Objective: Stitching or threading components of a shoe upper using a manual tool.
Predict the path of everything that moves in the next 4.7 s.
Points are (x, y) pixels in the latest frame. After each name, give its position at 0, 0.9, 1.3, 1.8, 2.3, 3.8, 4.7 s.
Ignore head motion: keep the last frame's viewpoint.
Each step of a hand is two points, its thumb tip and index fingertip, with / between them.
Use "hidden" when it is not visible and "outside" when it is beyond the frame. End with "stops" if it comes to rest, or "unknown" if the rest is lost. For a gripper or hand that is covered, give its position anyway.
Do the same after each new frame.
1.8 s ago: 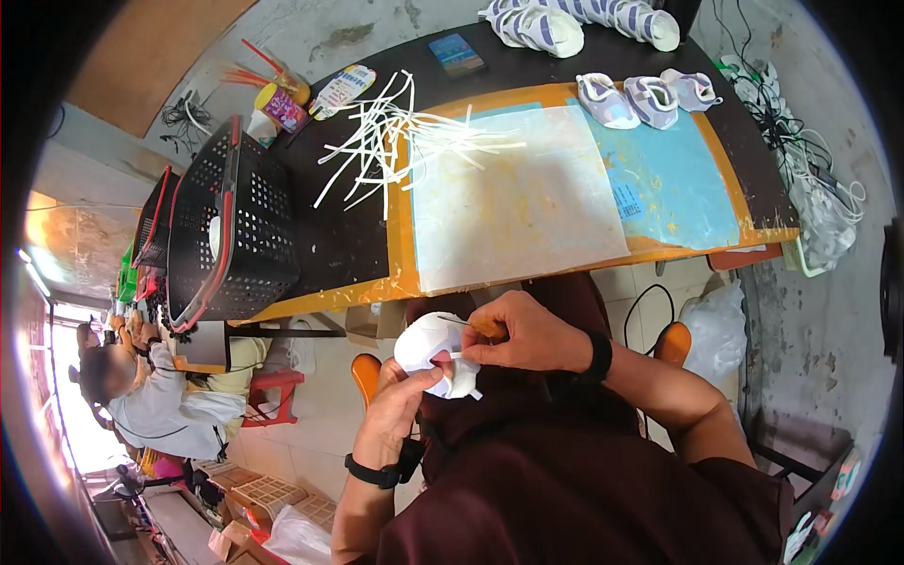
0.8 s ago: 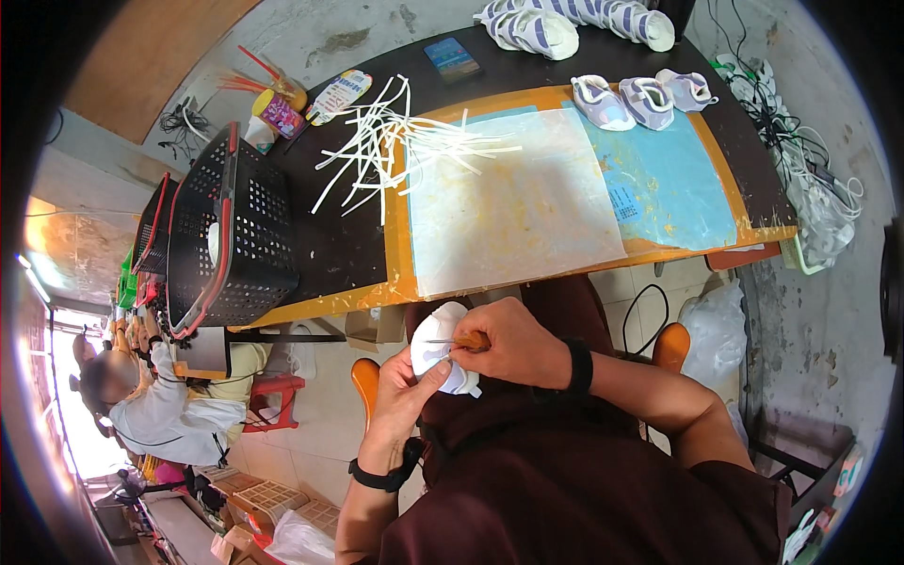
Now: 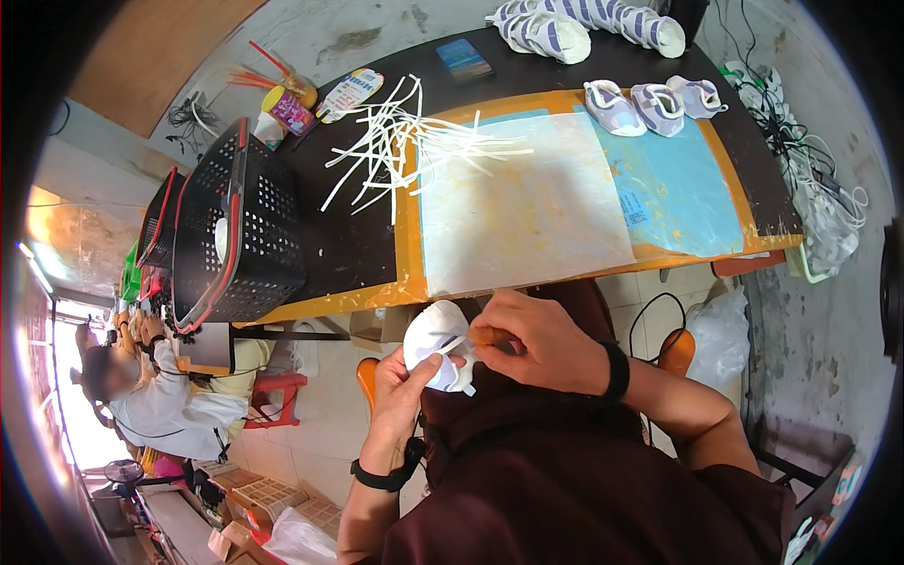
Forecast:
white and purple shoe upper: (439, 346) (430, 342) (430, 340) (431, 339) (426, 335) (453, 233) (454, 229)
wooden-handled awl: (480, 336) (471, 350) (470, 352) (470, 351) (464, 347) (484, 245) (475, 244)
white elastic lace: (452, 345) (456, 338) (457, 337) (456, 337) (449, 329) (468, 283) (468, 297)
left hand: (439, 355)/(445, 341) (433, 354)/(438, 340) (432, 351)/(437, 335) (432, 351)/(435, 337) (435, 347)/(435, 335) (450, 242)/(457, 233) (448, 244)/(455, 229)
right hand: (484, 353)/(483, 336) (485, 360)/(477, 346) (486, 363)/(477, 347) (489, 358)/(477, 342) (496, 355)/(478, 336) (484, 257)/(484, 260) (490, 264)/(464, 244)

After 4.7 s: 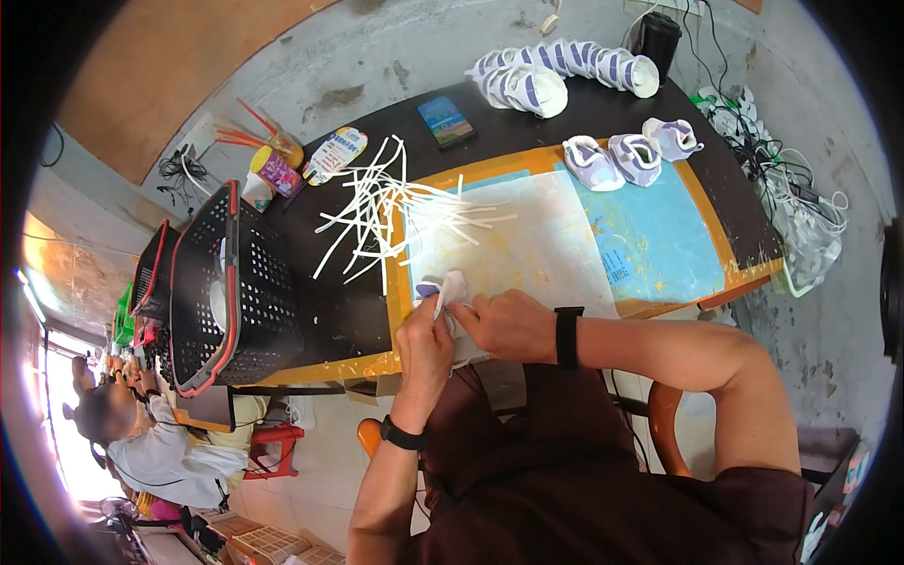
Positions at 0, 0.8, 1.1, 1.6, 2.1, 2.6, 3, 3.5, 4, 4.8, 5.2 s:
white and purple shoe upper: (444, 297) (440, 298) (439, 297) (438, 297) (446, 302) (463, 350) (451, 354) (442, 346) (438, 361) stops
wooden-handled awl: (465, 311) (461, 310) (463, 308) (456, 312) (470, 308) (465, 311) (466, 350) (457, 346) (467, 314) (460, 339) (464, 345)
white elastic lace: (460, 362) (462, 364) (472, 361) (475, 358) (473, 358) (485, 361) (478, 382) (463, 378) (455, 379) (450, 380) (450, 388)
left hand: (438, 312)/(445, 297) (435, 314)/(439, 298) (435, 314)/(439, 299) (434, 314)/(437, 297) (437, 306)/(439, 295) (459, 360)/(471, 347) (442, 380)/(456, 377) (442, 376)/(453, 366) (438, 358)/(435, 353) (422, 350)/(430, 339) (420, 351)/(434, 342)
right hand: (480, 329)/(454, 312) (463, 318)/(470, 316) (457, 317)/(463, 313) (461, 321)/(464, 326) (473, 316)/(471, 309) (465, 339)/(479, 330) (473, 363)/(468, 351) (459, 354)/(468, 349) (459, 327)/(477, 328) (452, 357)/(447, 345) (448, 362)/(456, 352)

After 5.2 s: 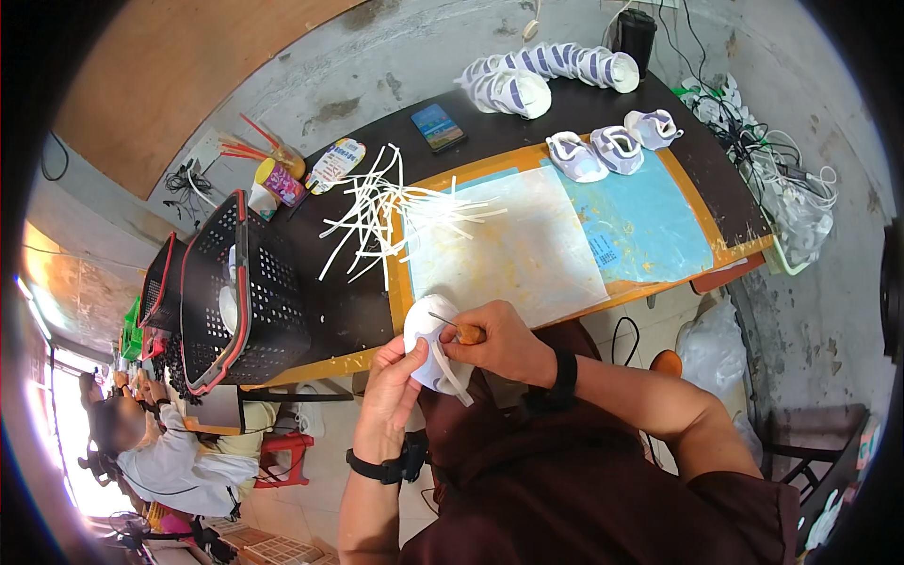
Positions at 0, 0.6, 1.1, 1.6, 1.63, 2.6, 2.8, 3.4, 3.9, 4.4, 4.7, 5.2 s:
white and purple shoe upper: (435, 343) (434, 354) (428, 354) (424, 353) (425, 353) (413, 361) (411, 361) (425, 361) (394, 341) (407, 342) (420, 352) (429, 372)
wooden-handled awl: (462, 331) (461, 321) (466, 313) (460, 320) (461, 322) (477, 312) (480, 311) (453, 331) (478, 294) (446, 333) (449, 339) (454, 358)
white elastic lace: (451, 373) (443, 350) (454, 352) (457, 348) (454, 348) (442, 349) (443, 349) (451, 352) (416, 321) (436, 341) (435, 347) (443, 374)
left hand: (421, 338)/(434, 330) (415, 342)/(424, 332) (423, 346)/(421, 336) (423, 348)/(419, 341) (423, 348)/(419, 339) (413, 353)/(404, 347) (411, 351)/(401, 347) (428, 351)/(418, 347) (387, 342)/(380, 343) (429, 350)/(417, 341) (423, 376)/(418, 346) (406, 385)/(413, 333)
right hand: (448, 346)/(455, 338) (465, 353)/(473, 358) (456, 339)/(461, 352) (442, 349)/(453, 359) (442, 351)/(452, 360) (471, 342)/(475, 346) (474, 342)/(476, 347) (447, 358)/(472, 349) (451, 324)/(474, 322) (429, 342)/(436, 333) (439, 347)/(435, 339) (460, 368)/(444, 362)

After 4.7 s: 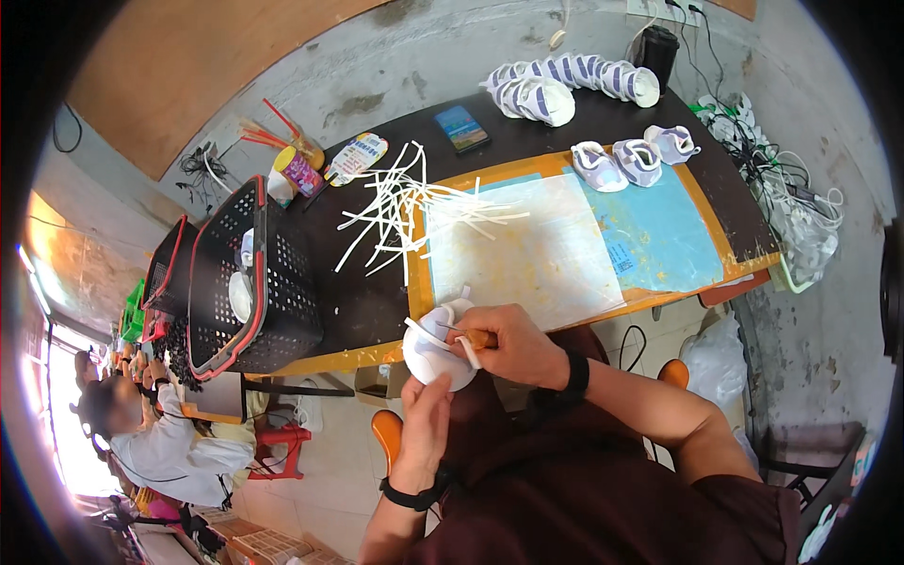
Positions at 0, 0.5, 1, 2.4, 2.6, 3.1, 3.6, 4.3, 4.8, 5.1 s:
white and purple shoe upper: (439, 347) (449, 367) (456, 351) (431, 344) (413, 341) (408, 339) (408, 338) (421, 325) (437, 306) (439, 304)
wooden-handled awl: (470, 336) (476, 355) (477, 337) (474, 323) (472, 316) (457, 346) (458, 347) (452, 330) (458, 310) (455, 310)
white elastic lace: (455, 343) (463, 370) (458, 350) (462, 344) (451, 345) (435, 345) (437, 344) (439, 330) (481, 349) (478, 359)
left hand: (442, 371)/(436, 342) (425, 379)/(433, 328) (428, 347)/(428, 329) (438, 348)/(433, 337) (418, 341)/(413, 330) (410, 339)/(406, 329) (412, 340)/(408, 331) (433, 330)/(429, 320) (447, 316)/(446, 305) (448, 313)/(448, 301)
right hand: (460, 344)/(456, 335) (480, 365)/(465, 358) (477, 351)/(466, 343) (459, 348)/(458, 339) (467, 346)/(462, 316) (471, 357)/(445, 335) (468, 356)/(447, 340) (477, 348)/(455, 323) (468, 312)/(466, 316) (465, 318)/(464, 318)

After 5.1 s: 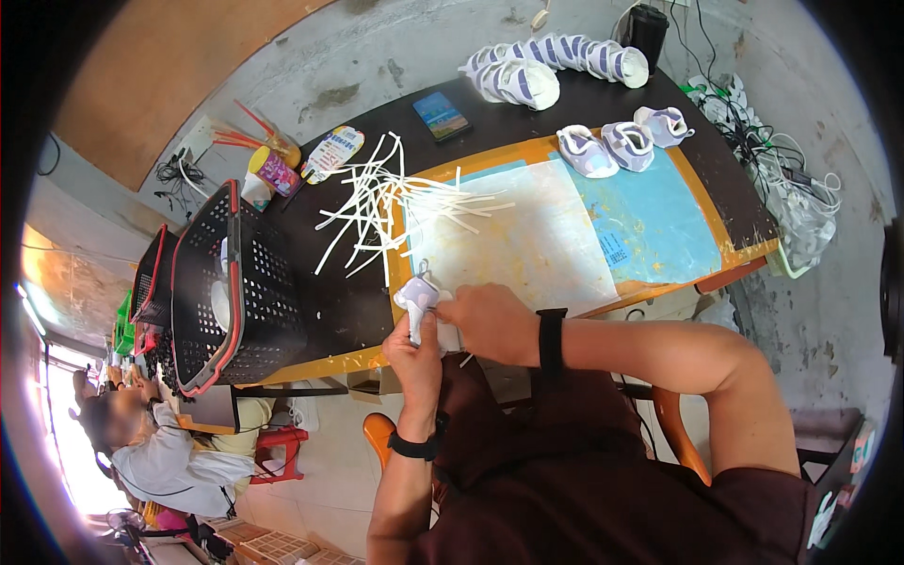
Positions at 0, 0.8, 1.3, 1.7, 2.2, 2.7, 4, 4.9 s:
white and purple shoe upper: (422, 305) (420, 303) (419, 298) (400, 308) (417, 332) (415, 326) (422, 334) (416, 325)
wooden-handled awl: (439, 311) hidden hidden (441, 316) (438, 283) (432, 283) (447, 280) (452, 322)
white elastic lace: (466, 360) (464, 361) (465, 361) (456, 363) (445, 365) (455, 357) (457, 363) (444, 342)
left hand: (432, 314)/(432, 301) (427, 314)/(431, 302) (428, 313)/(432, 297) (395, 306)/(403, 297) (399, 323)/(402, 298) (409, 325)/(407, 298) (414, 331)/(422, 319) (409, 322)/(412, 311)
right hand: (449, 319)/(449, 319) (455, 323)/(447, 318) (446, 328)/(447, 323) (457, 319)/(458, 305) (427, 305)/(434, 313) (428, 307)/(436, 311) (436, 306)/(448, 307) (447, 342)/(469, 346)

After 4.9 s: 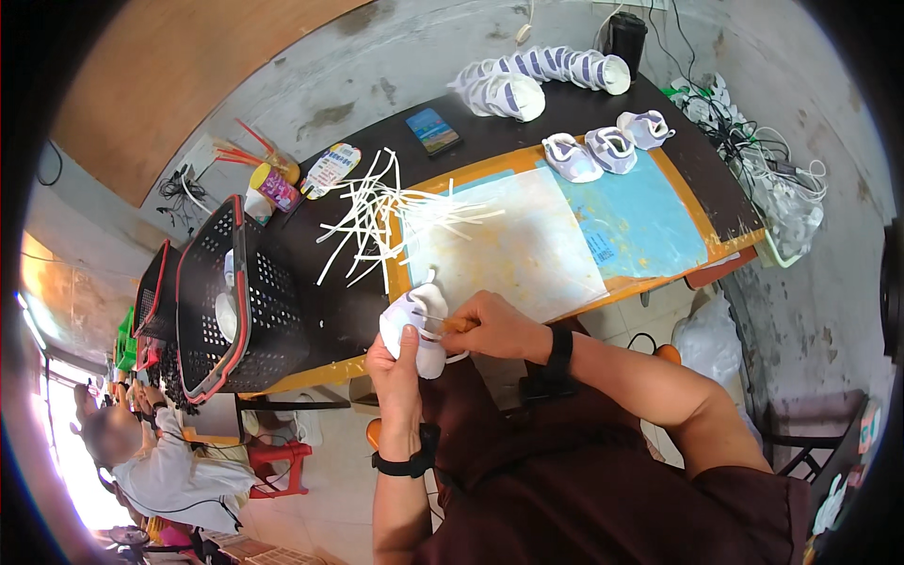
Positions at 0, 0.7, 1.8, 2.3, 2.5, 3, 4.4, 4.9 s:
white and purple shoe upper: (415, 328) (409, 327) (405, 325) (415, 320) (416, 320) (420, 321) (401, 320) (402, 314)
wooden-handled awl: (449, 323) (460, 303) (450, 301) (443, 308) (443, 308) (444, 307) (448, 331) (445, 324)
white elastic lace: (442, 343) (439, 338) (424, 325) hidden hidden hidden (418, 323) (423, 320)
left hand: (409, 325)/(411, 315) (418, 347)/(408, 321) (412, 339)/(403, 313) (425, 340)/(415, 310) (427, 338)/(418, 311) (427, 330)/(424, 315) (404, 329)/(401, 317) (406, 326)/(401, 310)
right hand: (446, 343)/(467, 346) (449, 326)/(456, 336) (434, 327)/(441, 329) (434, 325)/(445, 326) (430, 326)/(448, 328) (435, 322)/(444, 328) (452, 339)/(438, 329) (450, 332)/(440, 327)

